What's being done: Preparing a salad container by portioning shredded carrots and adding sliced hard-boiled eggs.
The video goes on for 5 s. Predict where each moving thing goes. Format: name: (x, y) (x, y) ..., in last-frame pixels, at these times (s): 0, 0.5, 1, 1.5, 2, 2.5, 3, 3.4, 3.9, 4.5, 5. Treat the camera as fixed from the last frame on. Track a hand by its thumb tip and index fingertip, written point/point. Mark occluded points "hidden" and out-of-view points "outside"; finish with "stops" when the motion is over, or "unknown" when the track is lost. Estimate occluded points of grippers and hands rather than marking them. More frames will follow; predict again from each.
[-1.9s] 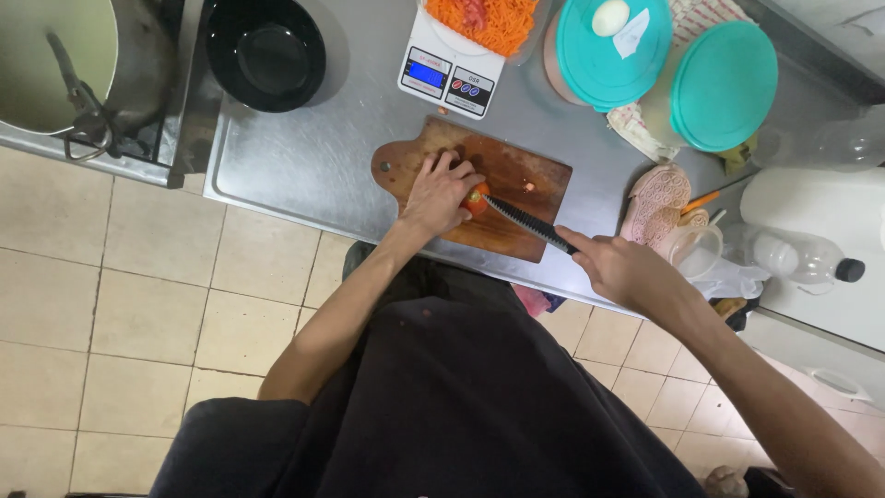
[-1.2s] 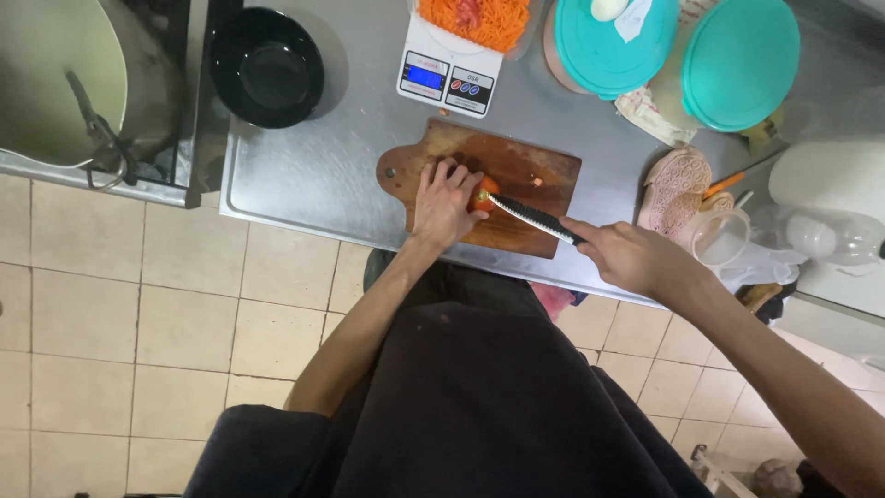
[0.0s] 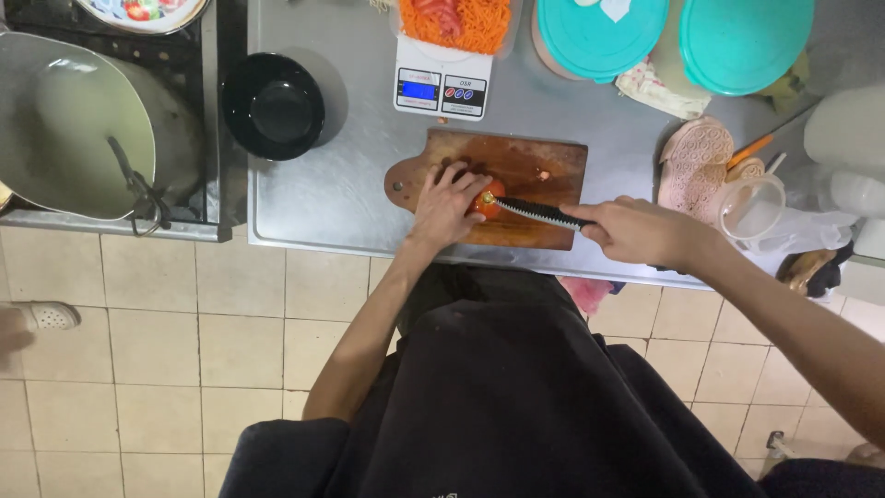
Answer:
black serrated knife: (546, 214) (547, 218) (545, 219) (540, 223) (537, 232) (533, 232) (532, 241) (544, 252) (671, 343) (758, 402) (565, 256)
left hand: (481, 221)/(490, 179) (485, 217)/(488, 169) (494, 223)/(493, 180) (485, 215)/(475, 169) (481, 220)/(490, 181) (492, 212)/(477, 180) (490, 215)/(471, 171) (478, 209)/(486, 193) (572, 303)/(575, 294) (648, 353)/(640, 334) (485, 266)/(473, 254)
right hand: (593, 229)/(562, 204) (591, 236)/(563, 207) (592, 243)/(562, 214) (582, 244)/(559, 215) (580, 266)/(560, 231) (565, 269)/(553, 236) (557, 279)/(549, 245) (563, 299)/(562, 262) (659, 384)/(676, 357) (740, 443)/(764, 421) (582, 298)/(582, 270)

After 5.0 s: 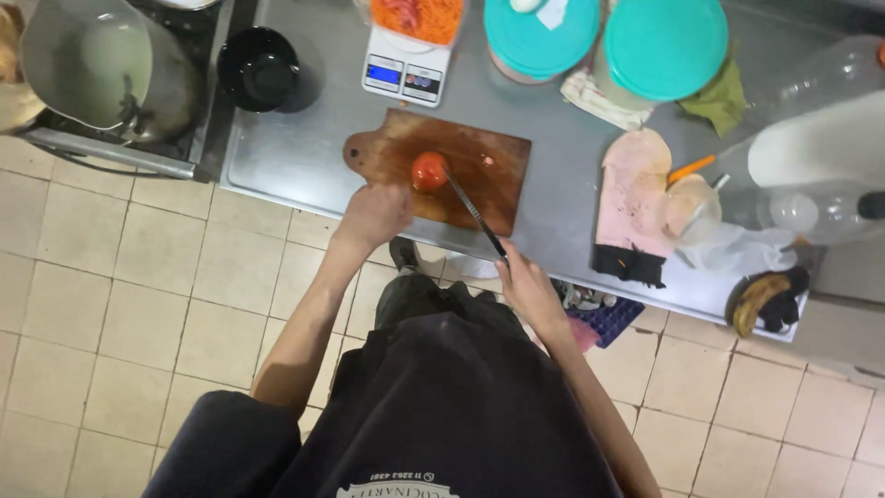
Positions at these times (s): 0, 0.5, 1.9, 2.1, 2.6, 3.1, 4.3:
black serrated knife: (483, 223) (447, 191) (501, 223) (491, 227) (478, 213) (437, 176) (459, 192)
red tomato: (430, 172) (436, 174) (461, 177) (469, 178) (473, 166) stops
left hand: (412, 229)/(403, 217) (417, 186)/(444, 160) (443, 194)/(457, 151) (426, 191)/(433, 148) (413, 195)/(436, 155) (413, 195)/(435, 165) (431, 186)/(418, 161)
right hand: (496, 265)/(499, 240) (449, 204)/(460, 199) (520, 265)/(527, 254) (515, 265)/(522, 257) (511, 243)/(520, 236) (456, 203)/(464, 200) (482, 232)/(489, 220)

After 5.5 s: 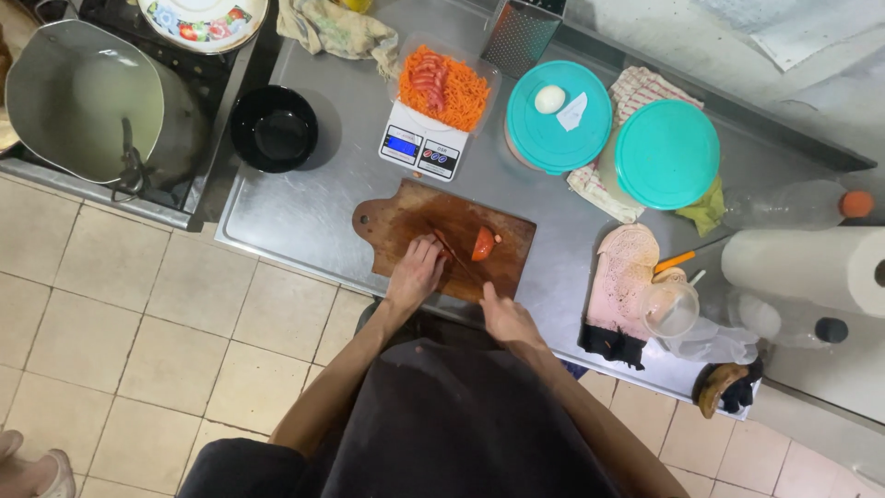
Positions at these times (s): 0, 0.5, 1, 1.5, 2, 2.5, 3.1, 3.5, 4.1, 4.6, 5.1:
black serrated knife: (465, 264) (471, 280) (442, 238) (486, 299) (460, 270) (467, 286) (465, 280) (438, 247) (464, 283) (485, 309) (466, 291)
left hand: (443, 263)/(441, 247) (440, 264)/(440, 248) (438, 267)/(442, 250) (435, 264)/(440, 247) (434, 264)/(436, 248) (431, 265)/(436, 248) (435, 263)/(436, 249) (432, 262)/(434, 249) (430, 265)/(434, 249) (425, 258)/(432, 243) (461, 227)/(451, 202)
right hand: (484, 301)/(491, 295) (493, 318)/(503, 315) (463, 283)/(471, 277) (507, 335)/(514, 327) (478, 306)/(486, 297) (485, 317)/(491, 309) (482, 311)/(489, 303) (457, 288)/(466, 279) (475, 314)/(484, 304) (503, 353)/(510, 346) (465, 319)/(474, 311)

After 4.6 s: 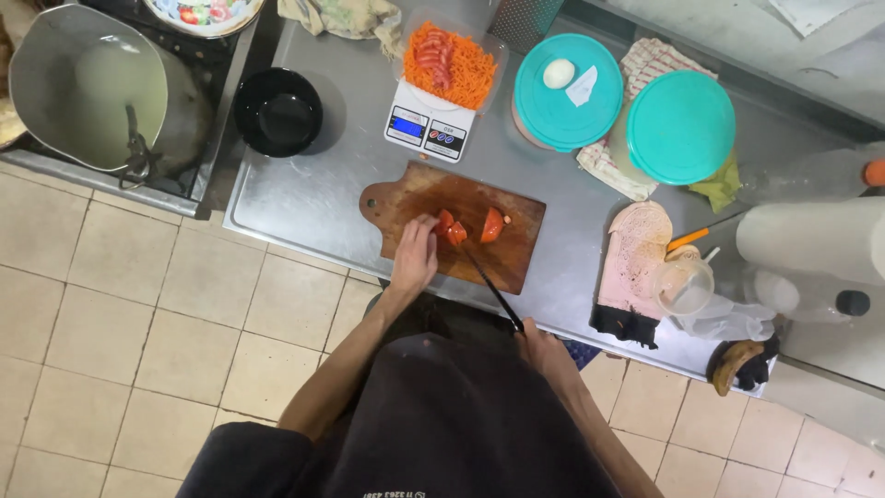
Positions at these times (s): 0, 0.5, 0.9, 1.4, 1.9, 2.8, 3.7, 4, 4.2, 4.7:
black serrated knife: (495, 290) (475, 273) (461, 267) (477, 118) (509, 159) (524, 180) (531, 197) (529, 199) (532, 199) (537, 211)
cut tomato pieces: (449, 227) (463, 226) (468, 161) (477, 63) (464, 57) (475, 63) (473, 70) (473, 71) (477, 70) (463, 68)
left hand: (434, 239)/(440, 224) (469, 207)/(459, 181) (453, 201)/(458, 171) (484, 58)/(500, 26) (453, 67)/(459, 28) (466, 96)/(481, 50) (461, 74)/(473, 48) (468, 78)/(487, 56) (459, 71)/(471, 50) (431, 87)/(439, 47)
right hand: (514, 334)/(521, 327) (475, 301)/(484, 293) (461, 292)/(463, 294) (471, 150)/(464, 158) (509, 201)/(505, 211) (524, 225)/(518, 233) (529, 243)/(521, 246) (527, 246)/(521, 250) (528, 247)/(522, 250) (539, 262)/(535, 262)

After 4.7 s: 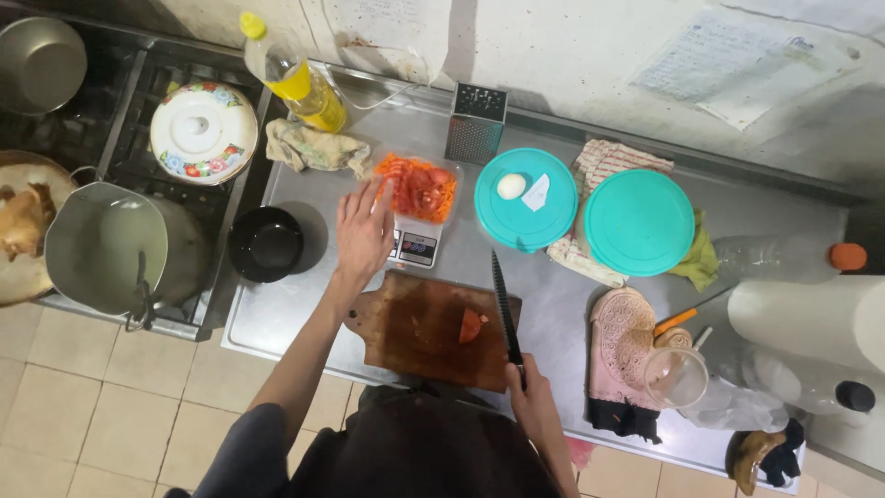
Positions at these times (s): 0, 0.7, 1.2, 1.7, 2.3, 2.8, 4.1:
black serrated knife: (505, 313) (492, 365) (502, 377) (521, 397) (533, 391) (488, 408) (469, 376)
red tomato: (470, 325) (470, 325) (468, 325) (494, 319) stops
peeled hard-boiled egg: (510, 185) (510, 185) (510, 185) (510, 185) (509, 188) (424, 340) (434, 336)
left hand: (389, 215)/(391, 183) (363, 443)/(380, 424) (454, 351)/(455, 318) (489, 334)/(504, 300) (502, 205)/(502, 182) (419, 346)/(431, 332) (421, 345)/(442, 336)
right hand: (510, 365)/(508, 363) (534, 388)/(528, 368) (547, 406)/(544, 385) (553, 436)/(556, 415) (547, 435)/(555, 420) (505, 443)/(510, 432) (485, 404)/(491, 394)

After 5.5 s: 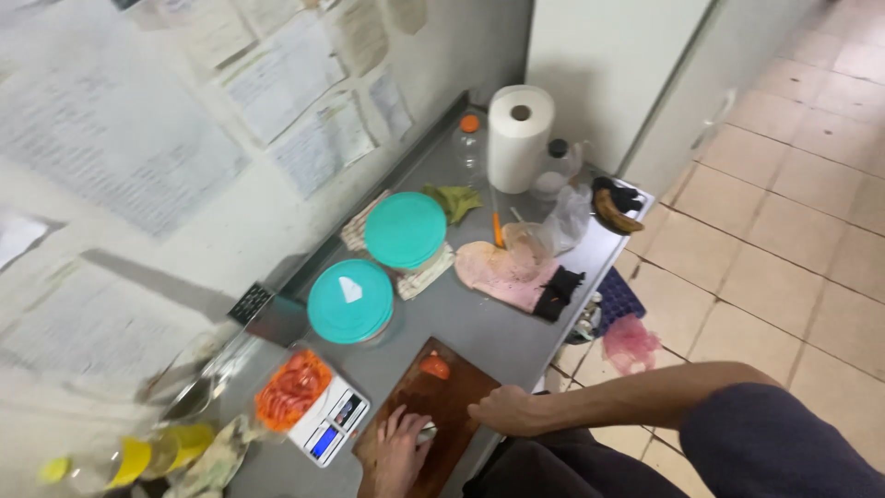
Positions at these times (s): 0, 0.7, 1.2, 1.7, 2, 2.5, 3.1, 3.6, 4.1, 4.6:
left hand: (428, 444)/(426, 420) (424, 448)/(419, 426) (427, 449)/(422, 425) (428, 449)/(423, 423) (430, 450)/(421, 421) (432, 463)/(400, 415) (428, 467)/(418, 438) (429, 466)/(421, 438) (430, 468)/(419, 438) (415, 440)/(391, 413)
right hand: (488, 419)/(486, 411) (503, 425)/(487, 414) (497, 418)/(496, 405) (505, 411)/(502, 401) (514, 410)/(499, 397) (508, 422)/(498, 407) (501, 423)/(497, 410) (502, 417)/(494, 409) (505, 410)/(497, 405) (492, 410)/(490, 399)

